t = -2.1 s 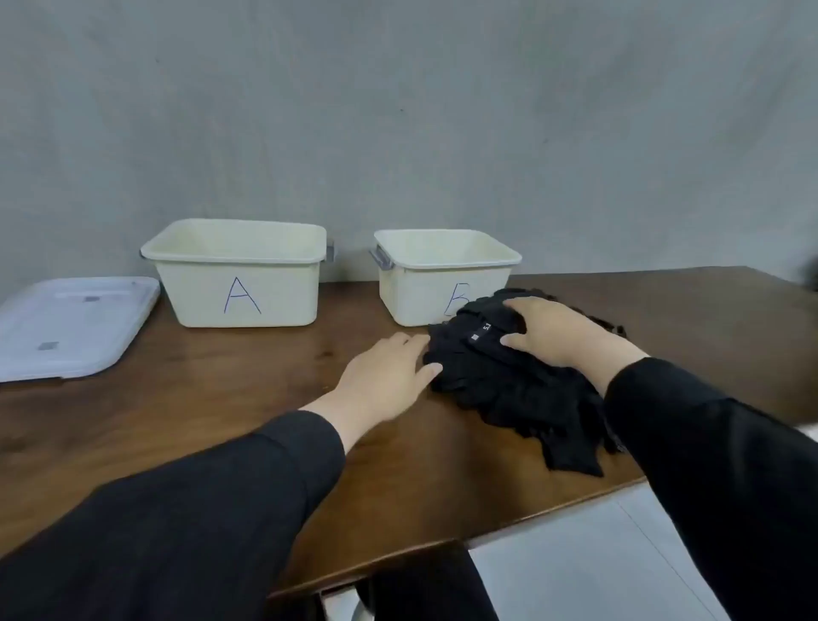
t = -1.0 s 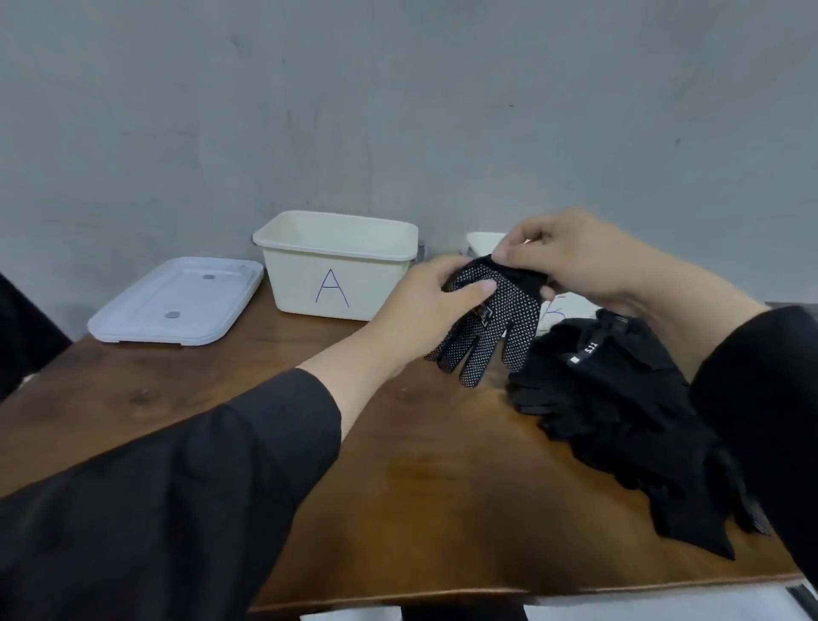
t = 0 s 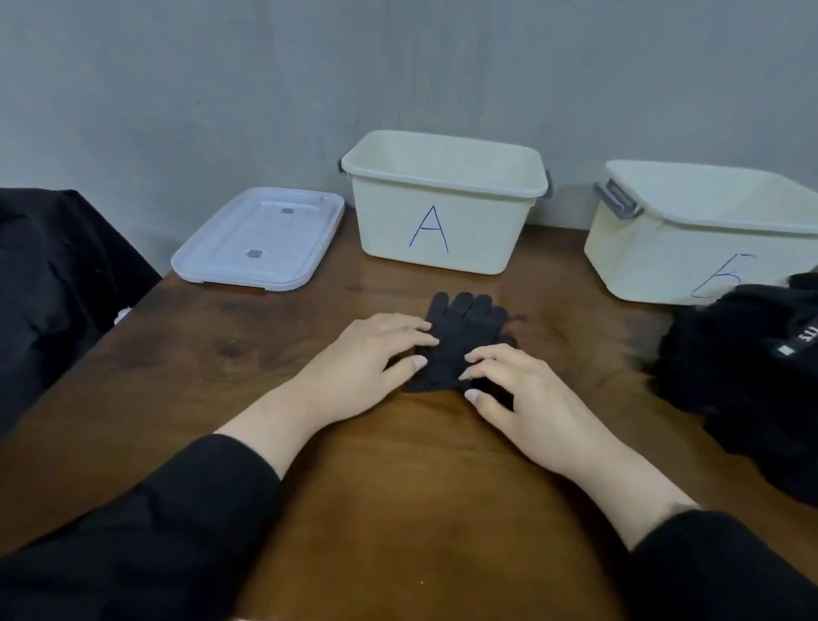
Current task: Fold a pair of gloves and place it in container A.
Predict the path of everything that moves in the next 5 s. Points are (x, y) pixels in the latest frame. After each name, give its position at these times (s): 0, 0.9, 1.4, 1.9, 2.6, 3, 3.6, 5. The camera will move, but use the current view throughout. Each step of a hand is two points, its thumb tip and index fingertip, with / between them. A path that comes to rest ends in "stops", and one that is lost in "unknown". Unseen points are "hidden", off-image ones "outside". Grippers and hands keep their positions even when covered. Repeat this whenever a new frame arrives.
black knit glove with white grip dots: (458, 339) (442, 346) stops
black fingerless glove: (782, 339) (782, 339) (782, 339) (782, 339) (790, 340) outside (817, 182) (599, 380)
left hand: (420, 357)/(436, 338) (425, 352)/(425, 322) (533, 344)/(530, 336) (682, 378)/(676, 359) (670, 383)/(668, 362) (645, 372)/(649, 357) (613, 361)/(615, 346) (558, 363)/(607, 350)
right hand: (469, 389)/(459, 377) (468, 384)/(463, 366) (585, 345)/(570, 359) outside outside/(811, 310) outside outside (699, 390)/(696, 391)

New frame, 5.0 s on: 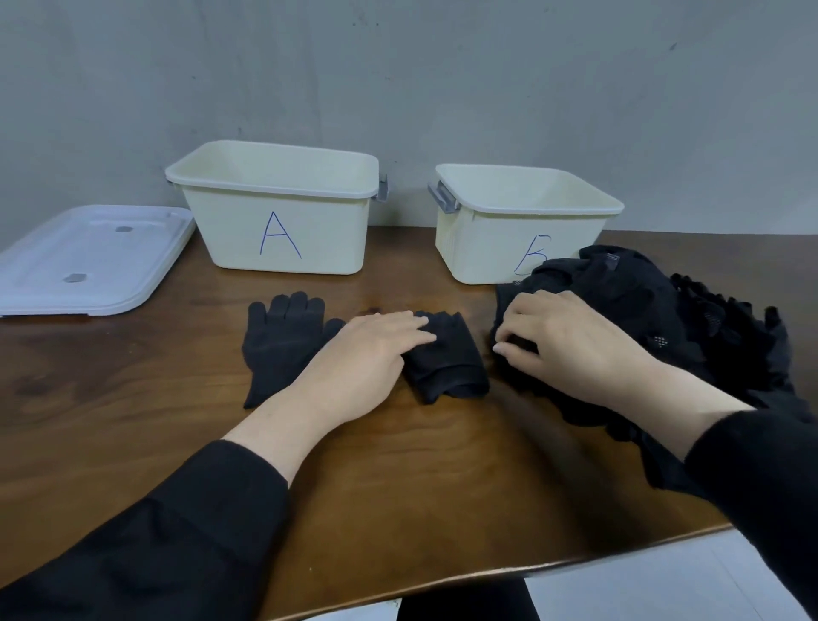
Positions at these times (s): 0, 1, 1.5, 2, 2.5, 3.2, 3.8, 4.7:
black knit glove with white grip dots: (284, 343) (278, 342) (233, 336) (191, 316) (205, 327) stops
black fingerless glove: (445, 355) (366, 317) (360, 316) (356, 311) (371, 331) stops
black fingerless glove: hidden hidden hidden hidden hidden (754, 360) outside (580, 279)
left hand: (392, 343)/(433, 325) (240, 314)/(236, 295) (180, 298)/(182, 271) (288, 309)/(285, 304) (464, 338)/(467, 320) (532, 364)/(538, 344) (524, 358)/(533, 338) (587, 273)/(591, 278)
right hand: (497, 346)/(502, 348) (367, 355)/(362, 320) (348, 350)/(352, 323) (356, 337)/(356, 315) (528, 284)/(513, 284) (761, 336)/(805, 362) outside (602, 220)/(601, 256)

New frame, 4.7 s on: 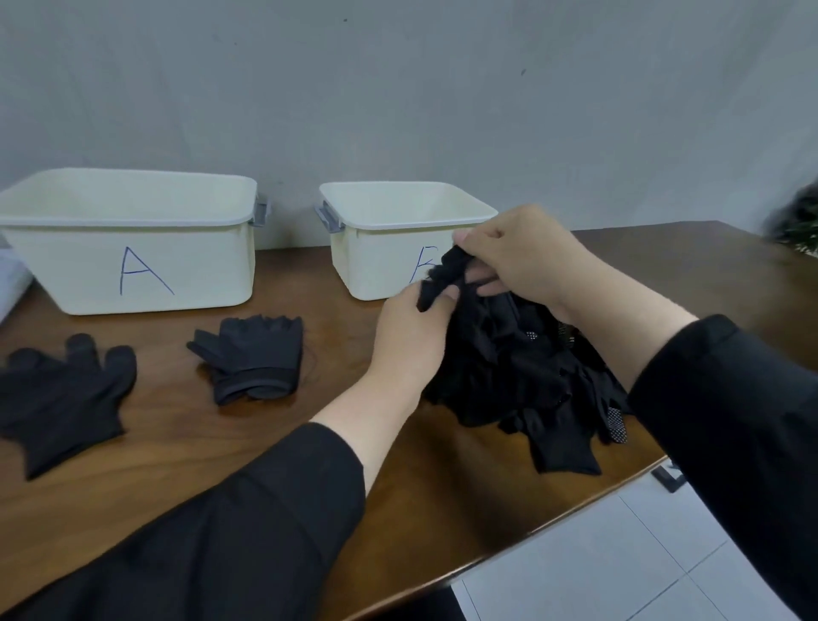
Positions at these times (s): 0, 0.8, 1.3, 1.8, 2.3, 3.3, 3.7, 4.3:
black knit glove with white grip dots: (64, 401) (64, 401) (64, 401) (64, 401) (64, 401) outside outside outside
black fingerless glove: (450, 288) (286, 292) (192, 291) (219, 341) (168, 345) (99, 351) (106, 339) (126, 364)
left hand: (454, 282)/(460, 286) (255, 277)/(280, 269) (156, 261)/(177, 268) (154, 351)/(164, 328) (152, 395)/(145, 335) outside (130, 380)/(163, 380) (324, 385)/(329, 367)
right hand: (459, 231)/(467, 264) (357, 297)/(345, 305) (273, 296)/(262, 282) (264, 357)/(286, 342) (218, 370)/(232, 341) (135, 416)/(131, 370) (167, 369)/(171, 348) (362, 358)/(383, 339)

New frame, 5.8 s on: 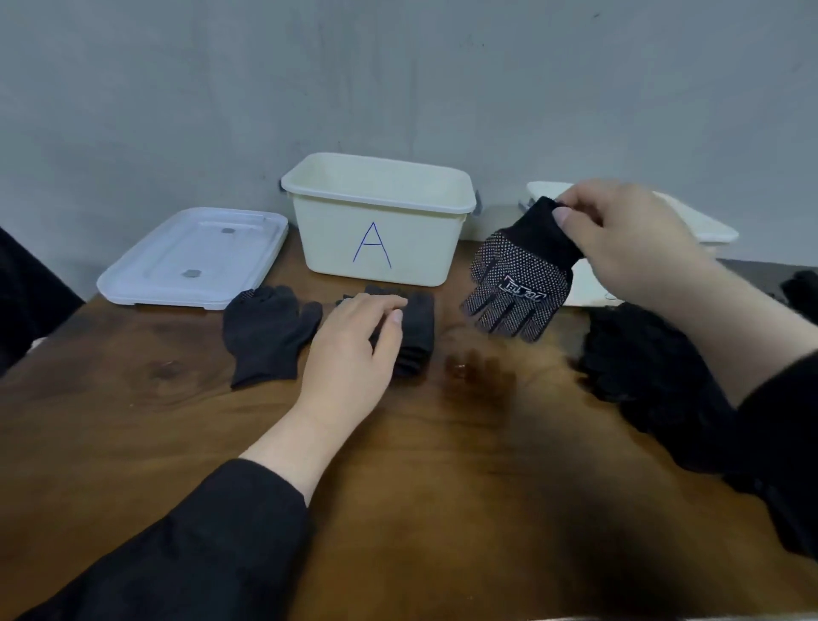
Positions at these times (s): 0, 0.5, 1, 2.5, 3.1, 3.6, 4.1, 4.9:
black knit glove with white grip dots: (267, 333) (267, 333) (270, 325) (578, 298) (489, 337) (495, 339) (497, 337) (515, 211)
black knit glove with white grip dots: (521, 275) (484, 337) (487, 341) (487, 341) hidden hidden (493, 352) (493, 342)
left hand: (391, 313)/(401, 300) (301, 337)/(311, 336) (302, 370)/(289, 350) (463, 374)/(485, 370) (429, 331)/(449, 334) (487, 386)/(481, 368) (490, 376)/(485, 373) (441, 309)/(443, 300)
right hand: (564, 209)/(558, 226) (459, 386)/(455, 356) (376, 384)/(374, 344) (603, 230)/(590, 250) (497, 386)/(487, 377) (501, 410)/(488, 385) (512, 389)/(498, 381) (561, 177)/(551, 178)

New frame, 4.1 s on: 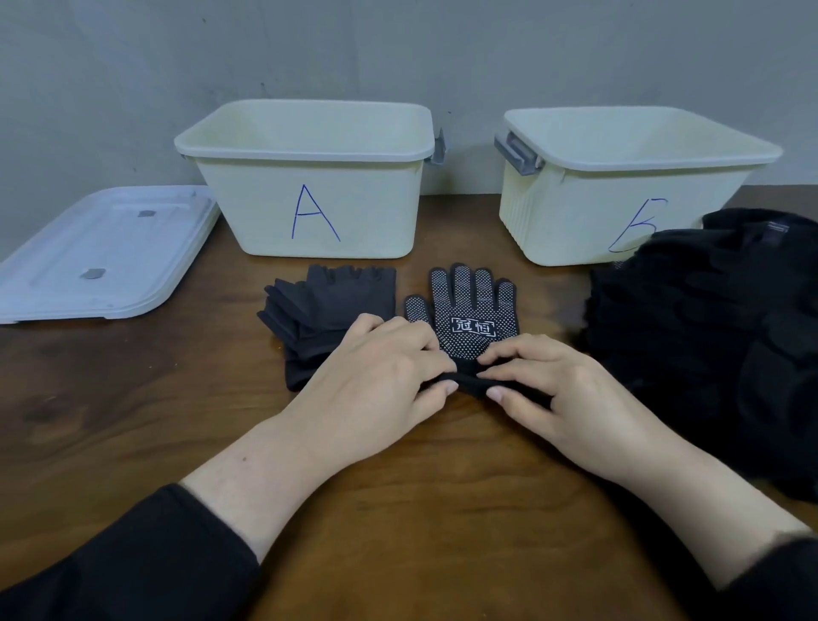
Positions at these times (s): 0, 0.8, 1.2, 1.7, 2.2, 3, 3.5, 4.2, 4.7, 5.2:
black knit glove with white grip dots: (467, 327) (476, 150) (465, 319) (471, 321) (467, 329) (469, 339) (461, 333) (464, 326) (466, 340) (462, 337)
left hand: (459, 379)/(458, 370) (385, 298)/(393, 282) (425, 345)/(431, 327) (413, 359)/(440, 340) (406, 357)/(419, 359) (446, 386)/(457, 385) (444, 364)/(459, 310) (453, 384)/(447, 348) (450, 351)/(462, 332) (436, 339)/(445, 331)
right hand: (492, 391)/(475, 378) (539, 89)/(525, 92) (486, 389)/(472, 375) (489, 378)/(480, 371) (482, 409)/(478, 378) (479, 418)/(475, 375) (482, 364)/(483, 318) (488, 377)/(470, 342) (490, 359)/(479, 355) (486, 342)/(474, 338)

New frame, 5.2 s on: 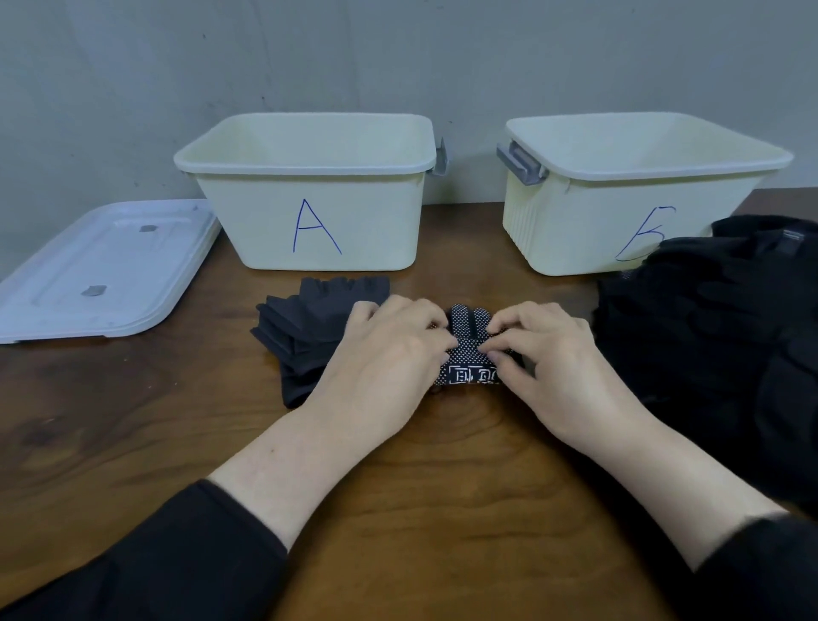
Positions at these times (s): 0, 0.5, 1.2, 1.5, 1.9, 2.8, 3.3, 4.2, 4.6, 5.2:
black knit glove with white grip dots: (467, 352) (467, 341) (477, 358) (489, 364) (477, 341) (296, 126) (266, 165) hidden hidden hidden
black knit glove with white grip dots: (467, 356) (467, 344) (477, 358) (489, 364) (476, 341) (300, 132) (265, 165) hidden hidden hidden
left hand: (440, 353)/(449, 345) (453, 362)/(455, 335) (458, 368)/(452, 349) (450, 361)/(454, 347) (246, 244)/(250, 219) (200, 219)/(159, 163) (217, 215)/(162, 144) (350, 265)/(370, 233) (488, 340)/(508, 299) (549, 342)/(567, 303)
right hand: (491, 357)/(480, 352) (486, 362)/(476, 333) (495, 339)/(481, 329) (461, 354)/(447, 336) (472, 341)/(460, 338) (297, 124)/(305, 129) (265, 172)/(276, 174) (452, 308)/(440, 309) (528, 329)/(509, 321) (714, 266)/(704, 248)

